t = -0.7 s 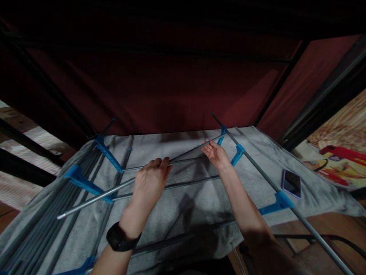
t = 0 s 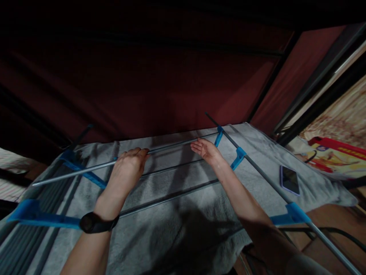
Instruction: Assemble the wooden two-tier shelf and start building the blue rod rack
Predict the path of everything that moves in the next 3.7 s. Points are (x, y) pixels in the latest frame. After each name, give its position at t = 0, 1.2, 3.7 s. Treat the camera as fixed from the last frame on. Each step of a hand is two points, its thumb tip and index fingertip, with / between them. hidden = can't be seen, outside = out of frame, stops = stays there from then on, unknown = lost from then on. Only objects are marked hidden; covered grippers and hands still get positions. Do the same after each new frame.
gray metal rod: (140, 155) (141, 152) (160, 147)
left hand: (148, 156)/(149, 152) (157, 151)/(156, 147) (78, 148)/(83, 154)
right hand: (196, 139)/(198, 139) (219, 141)/(218, 134) (90, 161)/(84, 160)

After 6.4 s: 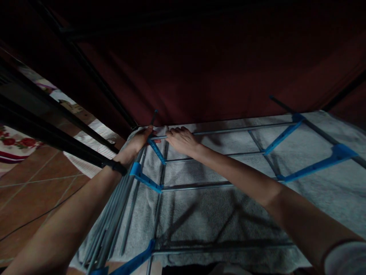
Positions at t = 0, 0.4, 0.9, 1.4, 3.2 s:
rod rack frame with blue connectors: (217, 184) (217, 184) (218, 185) (220, 188) (223, 179)
right hand: (165, 139)/(167, 136) (167, 140)/(171, 137) (166, 140)/(172, 138) (212, 152)/(205, 143) (277, 129)/(284, 125)

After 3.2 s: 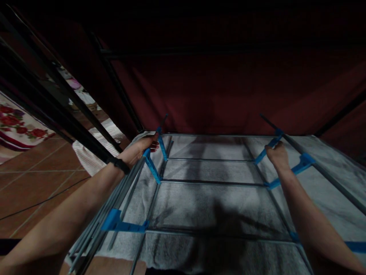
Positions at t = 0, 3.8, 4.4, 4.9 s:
gray metal rod: hidden (202, 157) (206, 170) (210, 166)
left hand: (162, 135)/(159, 139) (208, 162)/(212, 159) (208, 173)/(208, 172) (206, 169)/(210, 166)
right hand: (268, 147)/(274, 144) outside/(264, 270) (261, 179)/(261, 176) (251, 172)/(249, 168)

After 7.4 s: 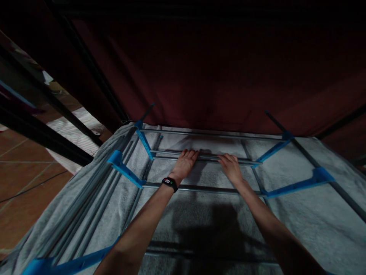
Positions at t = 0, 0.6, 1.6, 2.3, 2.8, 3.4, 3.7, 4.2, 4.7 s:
gray metal rod: (206, 159) (202, 158) (201, 158) (201, 159) stops
left hand: (192, 160)/(199, 153) (209, 163)/(218, 157) (209, 162)/(219, 157) (221, 164)/(230, 159) (245, 165)/(251, 165) (259, 166)/(257, 162) (259, 164)/(256, 161) (258, 162)/(255, 163) (259, 161)/(255, 161)
right hand: (219, 160)/(216, 157) (219, 161)/(214, 158) (261, 166)/(261, 165) (259, 162)/(261, 166) (262, 163)/(261, 164) (265, 163)/(264, 159) (265, 160)/(261, 156) (263, 154)/(261, 158) (263, 155)/(261, 158)

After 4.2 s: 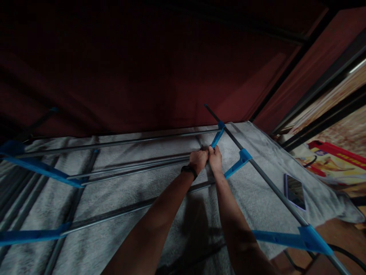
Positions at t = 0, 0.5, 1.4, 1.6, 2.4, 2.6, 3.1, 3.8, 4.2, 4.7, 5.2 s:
gray metal rod: (150, 166) (150, 166) (151, 167) (141, 162) (138, 164) (138, 164) (136, 166) (135, 166) (129, 168) stops
rod rack frame with blue connectors: (154, 201) (154, 201) (153, 202) (149, 203) (146, 205) (146, 206) (145, 207) (144, 207) (141, 209) (150, 207) (154, 207)
left hand: (208, 155)/(207, 156) (209, 154)/(207, 155) (210, 153)/(208, 153) (208, 153)/(207, 150) (206, 153)/(206, 151) (205, 153)/(206, 152) (205, 153)/(205, 152) (202, 155)/(202, 153) (198, 158)/(199, 149) (97, 203)/(95, 196) (73, 199)/(62, 190)
right hand: (211, 147)/(210, 150) (211, 148)/(210, 151) (212, 148)/(211, 150) (212, 148)/(210, 150) (206, 154)/(204, 150) (206, 154)/(204, 151) (205, 155)/(204, 151) (203, 155)/(202, 152) (203, 157)/(202, 152) (180, 179)/(175, 172) (118, 193)/(109, 192)

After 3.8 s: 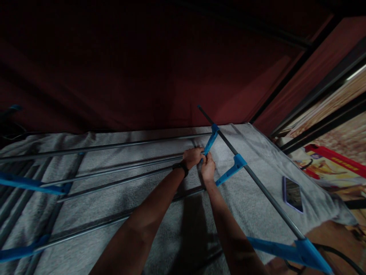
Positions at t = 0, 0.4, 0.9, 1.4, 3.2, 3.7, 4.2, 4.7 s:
rod rack frame with blue connectors: (144, 208) (141, 209) (151, 208) (154, 207) (158, 206) (158, 209) (160, 210) (162, 211)
left hand: (204, 155)/(204, 154) (199, 158)/(200, 149) (96, 203)/(94, 195) (70, 198)/(58, 189) (69, 196)/(68, 190) (70, 196)/(70, 194) (74, 195)/(76, 191) (75, 197)/(78, 189)
right hand: (204, 156)/(203, 152) (205, 157)/(203, 152) (181, 180)/(176, 173) (118, 192)/(108, 191) (72, 195)/(68, 195) (73, 192)/(79, 193) (79, 192)/(79, 195) (82, 193)/(80, 195)

